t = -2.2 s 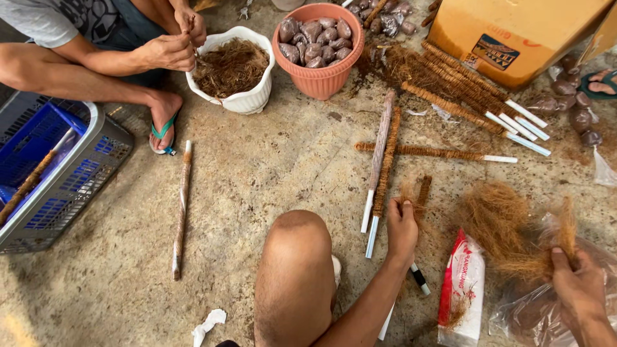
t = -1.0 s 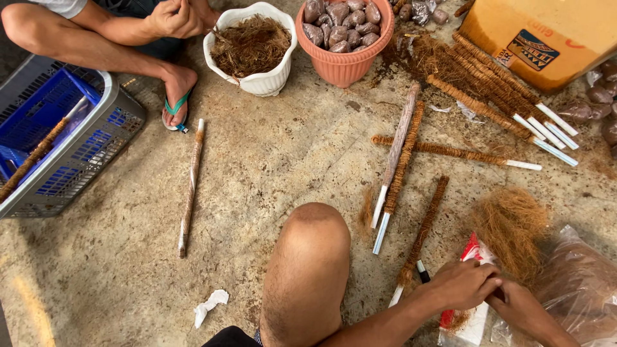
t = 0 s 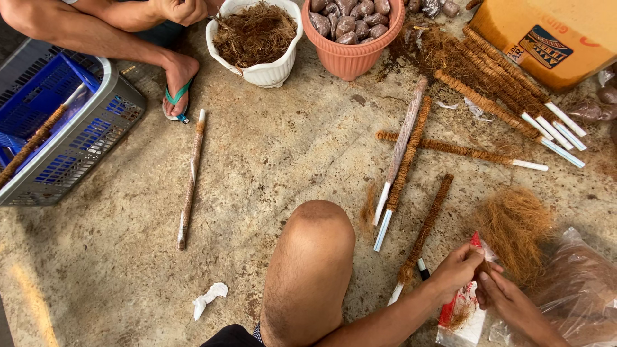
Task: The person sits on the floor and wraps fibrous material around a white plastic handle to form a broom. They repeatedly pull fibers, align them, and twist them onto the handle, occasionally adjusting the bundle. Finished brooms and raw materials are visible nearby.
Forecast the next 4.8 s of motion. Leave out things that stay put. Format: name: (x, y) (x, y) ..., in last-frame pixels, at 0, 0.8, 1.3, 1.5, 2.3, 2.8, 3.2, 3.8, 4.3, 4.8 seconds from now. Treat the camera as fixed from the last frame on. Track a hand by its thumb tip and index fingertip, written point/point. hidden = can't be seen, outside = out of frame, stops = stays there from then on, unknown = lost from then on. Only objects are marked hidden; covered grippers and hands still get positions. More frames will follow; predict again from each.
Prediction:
long bundle of coir fibers: (485, 265) (488, 273) (493, 280) (489, 268) (487, 279) (489, 272) (489, 274) (491, 272) (491, 275) (483, 270)
left hand: (480, 253)/(487, 260) (484, 264)/(488, 277) (484, 266)/(481, 273) (480, 258)/(478, 272) (478, 266)/(470, 276) (479, 265)/(472, 277) (481, 265)/(475, 274) (486, 274)/(479, 280) stops
right hand: (486, 279)/(481, 273) (486, 279)/(484, 272) (493, 275)/(486, 275) (494, 277)/(487, 285) (493, 283)/(490, 279) (496, 280)/(498, 276) (497, 281)/(498, 275) (500, 286)/(496, 278) stops

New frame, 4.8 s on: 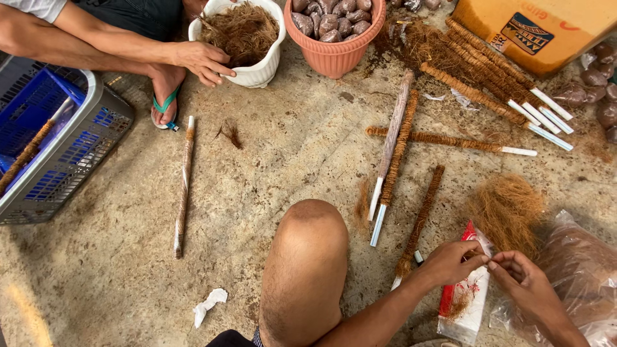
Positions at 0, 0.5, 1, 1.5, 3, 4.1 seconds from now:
coir-wrapped white plastic handle: (416, 234) (416, 234) (416, 234) (416, 234) (433, 220) (508, 214)
long bundle of coir fibers: (479, 256) (481, 255) (484, 255) (473, 254) (455, 240) (471, 246)
left hand: (484, 262)/(479, 263) (484, 264)/(478, 261) (481, 262)/(479, 252) (474, 255)/(470, 258) (413, 239)/(413, 244) (458, 238)/(458, 225)
right hand: (493, 270)/(492, 267) (494, 265)/(490, 259) (492, 270)/(490, 262) (484, 268)/(489, 247) (497, 266)/(488, 258) (473, 250)/(478, 246)

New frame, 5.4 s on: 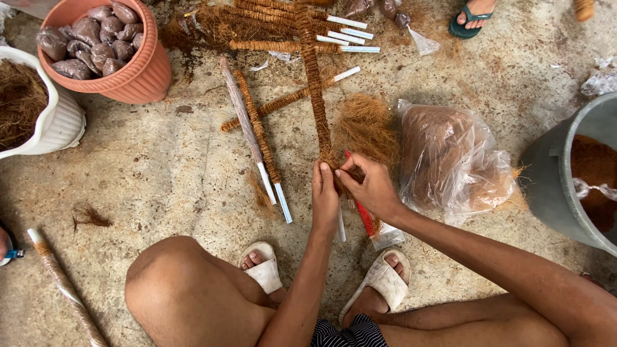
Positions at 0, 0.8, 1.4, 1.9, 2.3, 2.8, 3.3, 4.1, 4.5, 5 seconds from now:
coir-wrapped white plastic handle: (322, 130) (309, 121) (300, 119) (322, 136) (317, 133) (318, 126) (299, 105) (320, 68) (178, 6) (163, 10)
black thread spool on white tube: (351, 202) (351, 202) (351, 202) (351, 202) (351, 202) (351, 202) (350, 158) (355, 152) (362, 121) (401, 123)
long bundle of coir fibers: (336, 171) (332, 173) (327, 171) (328, 170) (314, 165) (313, 158) (299, 132) hidden hidden hidden
left hand: (322, 167)/(320, 161) (320, 165)/(313, 160) (310, 162)/(330, 160) (316, 161)/(328, 167) (307, 151)/(314, 164) (305, 152)/(313, 166) (291, 127)/(299, 143) (300, 99)/(299, 113) (176, 44)/(199, 66) (172, 57)/(192, 70)
right hand: (342, 173)/(342, 175) (334, 175)/(338, 176) (333, 173)/(340, 180) (335, 190)/(329, 161) (346, 187)/(345, 185) (324, 224)/(330, 200) (350, 170)/(354, 165) (351, 154)/(353, 152) (367, 113)/(355, 112) (404, 117)/(395, 116)

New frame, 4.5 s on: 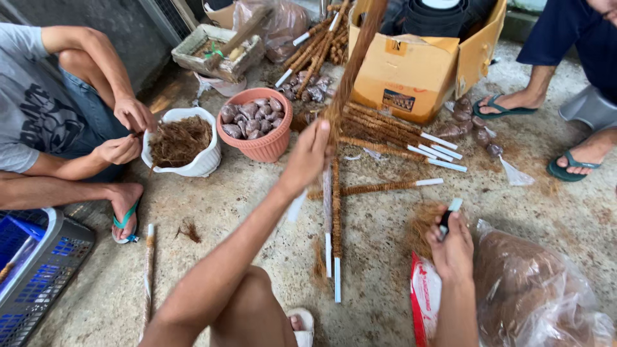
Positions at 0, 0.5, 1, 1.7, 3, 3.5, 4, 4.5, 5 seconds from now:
coir-wrapped white plastic handle: (337, 106) (324, 105) (332, 104) (360, 106) (378, 120) (387, 128) (398, 135) (398, 151) (386, 153)
black thread spool on white tube: (448, 218) (490, 234) (481, 238) (483, 237) (456, 228) (442, 226) (437, 227) (443, 222) (464, 222)
left hand: (326, 126)/(332, 141) (316, 132)/(324, 142) (322, 139)/(324, 151) (342, 145)/(340, 148) (354, 157)/(357, 165) (362, 161)/(363, 163) (368, 168)/(366, 164) (368, 169)/(387, 190) (367, 158)/(383, 183)
right hand: (455, 214)/(443, 210) (496, 230)/(485, 226) (484, 233)/(481, 231) (481, 229)/(485, 232) (465, 224)/(456, 216) (454, 224)/(440, 214) (451, 221)/(435, 210) (446, 216)/(436, 210) (449, 213)/(442, 206)

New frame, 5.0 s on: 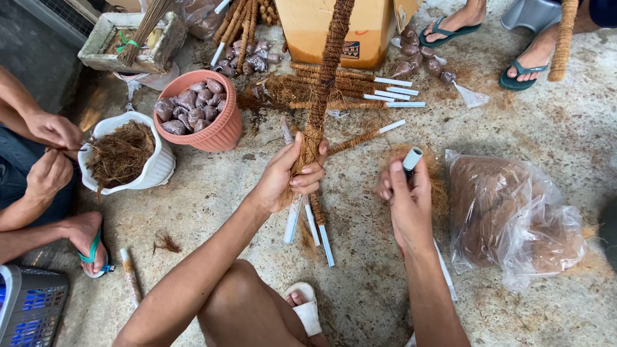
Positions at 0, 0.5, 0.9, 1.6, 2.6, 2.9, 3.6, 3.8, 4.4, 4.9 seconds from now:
coir-wrapped white plastic handle: (316, 120) (330, 119) (370, 133) (411, 206) (421, 219) (413, 263) (427, 152) (386, 117) (387, 102) (396, 104)
black thread spool on white tube: (408, 169) (387, 175) (352, 214) (369, 156) (373, 175) (387, 191) (400, 200) (390, 195) (371, 171) (381, 160)
left hand: (298, 132)/(323, 153) (316, 145)/(321, 160) (338, 170)/(328, 175) (365, 227)/(349, 213) (365, 226)/(355, 202) (358, 248)/(364, 225) (359, 193)/(371, 195) (356, 163)/(361, 166) (349, 170)/(350, 145) (360, 168)/(365, 143)
right hand: (396, 163)/(389, 157) (374, 175)/(380, 174) (346, 213)/(344, 213) (358, 168)/(364, 174) (366, 191)/(376, 194) (379, 207)/(390, 211) (382, 206)/(387, 212) (373, 195)/(377, 205) (353, 173)/(361, 179) (365, 159)/(365, 164)

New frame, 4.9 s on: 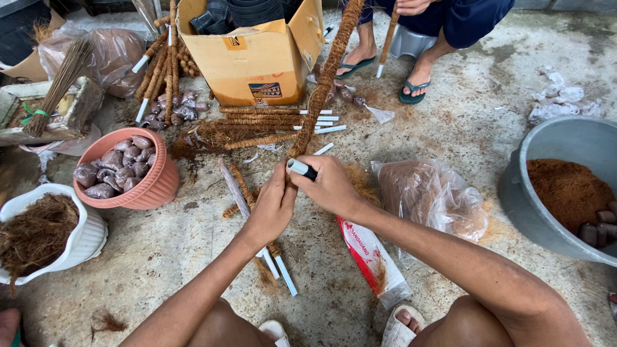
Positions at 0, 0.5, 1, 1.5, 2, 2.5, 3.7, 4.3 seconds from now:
coir-wrapped white plastic handle: (309, 123) (292, 121) (303, 117) (327, 114) (325, 118) (326, 120) (310, 120) (302, 119)
black thread spool on white tube: (308, 172) (306, 171) (312, 163) (313, 158) (321, 158) (321, 163) (311, 159) (305, 158)
left hand: (292, 182)/(292, 160) (288, 176)/(280, 153) (291, 176)/(288, 162) (283, 170)/(279, 152) (238, 143)/(227, 120) (287, 176)/(301, 189) (277, 171)/(300, 185) (282, 164)/(272, 157)
right hand: (294, 173)/(295, 178) (286, 174)/(297, 182) (291, 165)/(295, 178) (293, 155)/(297, 173) (302, 163)/(317, 177) (300, 170)/(310, 183) (293, 166)/(301, 180) (292, 166)/(293, 174)

